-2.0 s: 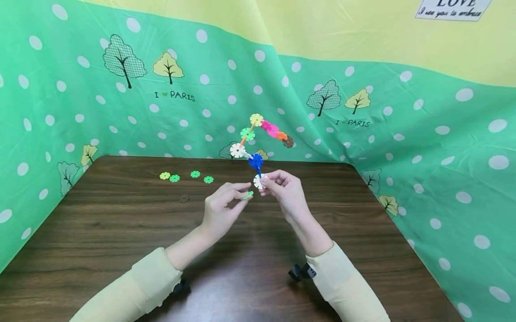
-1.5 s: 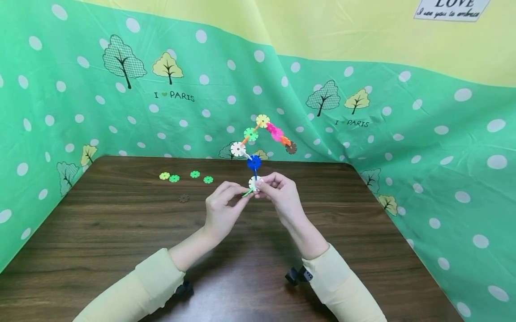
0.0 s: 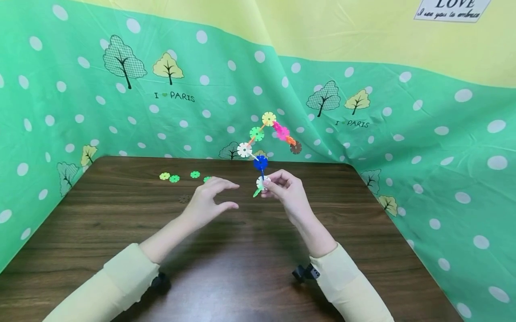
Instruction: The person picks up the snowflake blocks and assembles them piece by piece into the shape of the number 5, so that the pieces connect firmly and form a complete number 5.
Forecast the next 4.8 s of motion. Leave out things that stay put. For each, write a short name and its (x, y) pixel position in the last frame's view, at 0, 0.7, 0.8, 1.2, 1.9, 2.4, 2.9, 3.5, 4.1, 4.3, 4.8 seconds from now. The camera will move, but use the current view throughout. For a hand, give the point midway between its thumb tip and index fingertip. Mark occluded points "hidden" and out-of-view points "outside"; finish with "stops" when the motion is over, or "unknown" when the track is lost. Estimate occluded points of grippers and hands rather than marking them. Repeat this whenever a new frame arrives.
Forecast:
multicolored snowflake block chain: (260, 162) (262, 163) (261, 163) (260, 165) (254, 167) (253, 166) (252, 166) (246, 172) (251, 170) stops
brown snowflake block: (184, 198) (184, 198) (184, 198) (184, 198) (188, 200) (207, 199) (231, 203) (245, 208) stops
left hand: (245, 198) (199, 193) (196, 195) (191, 198) (195, 201) (215, 201) (240, 205) (254, 208) stops
right hand: (272, 181) (276, 180) (276, 180) (274, 181) (270, 182) (270, 182) (268, 184) (265, 190) stops

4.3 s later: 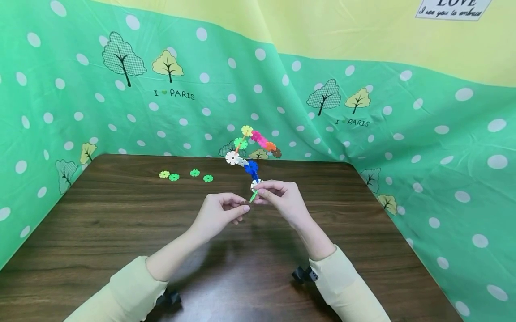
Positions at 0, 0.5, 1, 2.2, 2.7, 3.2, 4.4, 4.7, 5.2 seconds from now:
multicolored snowflake block chain: (251, 166) (251, 165) (250, 165) (246, 167) (238, 165) (240, 166) (242, 190) (241, 196) (239, 200)
green snowflake block: (253, 197) (252, 197) (251, 197) (246, 197) (245, 195) (249, 194) (256, 208) (254, 210) (250, 211)
brown snowflake block: (247, 206) (246, 205) (245, 203) (243, 202) (241, 203) (247, 204) (254, 215) (253, 217) (251, 219)
left hand: (256, 208) (256, 207) (255, 206) (251, 205) (248, 202) (253, 201) (194, 179) (183, 179) (181, 181)
right hand: (264, 190) (263, 191) (262, 191) (254, 195) (262, 193) (257, 202) (265, 214) (264, 215) (261, 220)

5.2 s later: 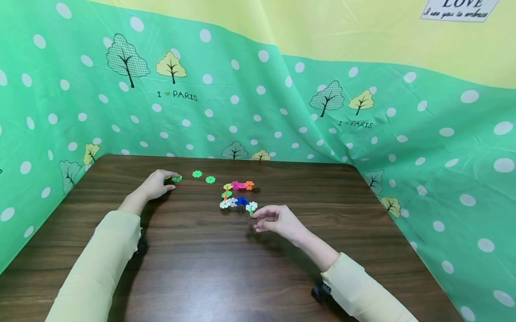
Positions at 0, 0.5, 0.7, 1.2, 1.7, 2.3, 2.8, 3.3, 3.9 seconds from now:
green snowflake block: (177, 179) (177, 184) (176, 184) (187, 177) (207, 183) (229, 198) (240, 207) (242, 209) (245, 212)
left hand: (183, 182) (186, 185) (187, 185) (196, 180) (215, 186) (238, 198) (249, 207) (251, 209) (254, 214)
right hand: (263, 222) (263, 219) (264, 218) (264, 220) (266, 214) (264, 208) (264, 209) (262, 210) (262, 213)

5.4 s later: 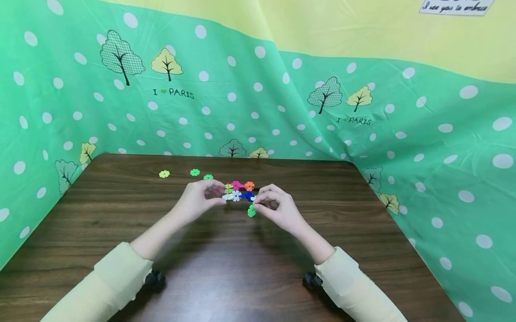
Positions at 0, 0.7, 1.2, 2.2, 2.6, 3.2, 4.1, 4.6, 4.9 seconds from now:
green snowflake block: (208, 177) (208, 177) (207, 187) (203, 189) (204, 185) (219, 190) (238, 207) (243, 209) (244, 209)
left hand: (233, 196) (215, 182) (213, 189) (210, 189) (209, 183) (223, 190) (244, 210) (250, 213) (251, 213)

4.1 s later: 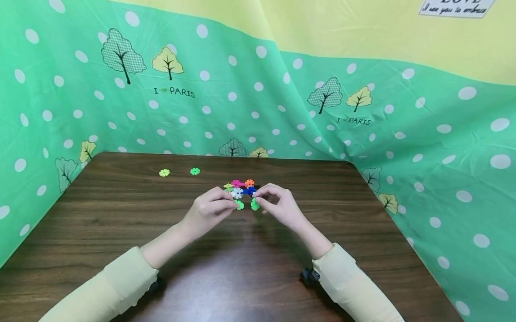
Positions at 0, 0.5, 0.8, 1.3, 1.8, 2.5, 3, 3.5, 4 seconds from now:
green snowflake block: (255, 205) (252, 205) (251, 205) (251, 204) (251, 206) (251, 208) (250, 209) (256, 219) (256, 223)
green snowflake block: (239, 205) (245, 207) (246, 207) (245, 206) (245, 207) (244, 208) (244, 209) (252, 225) (252, 229)
left hand: (244, 208) (250, 211) (251, 212) (249, 211) (250, 214) (250, 215) (253, 217) (231, 200) (187, 174)
right hand: (262, 199) (260, 200) (259, 200) (260, 200) (259, 203) (259, 203) (260, 204) (264, 217) (262, 220)

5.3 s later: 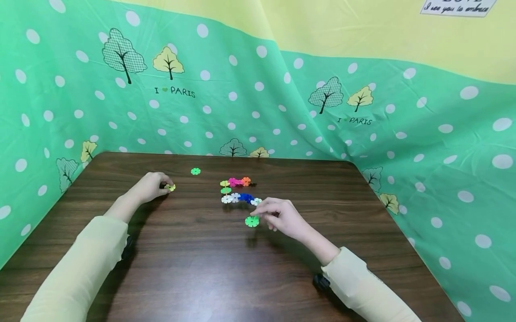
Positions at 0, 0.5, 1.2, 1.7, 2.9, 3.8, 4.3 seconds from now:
green snowflake block: (252, 221) (252, 216) (251, 213) (251, 211) (252, 208) (248, 210) (248, 210)
yellow snowflake block: (171, 187) (180, 187) (206, 195) (226, 206) (240, 209) stops
left hand: (177, 189) (186, 188) (213, 199) (233, 209) (248, 210) (248, 210) (243, 213)
right hand: (264, 217) (264, 216) (263, 218) (262, 215) (262, 211) (260, 214) (254, 214)

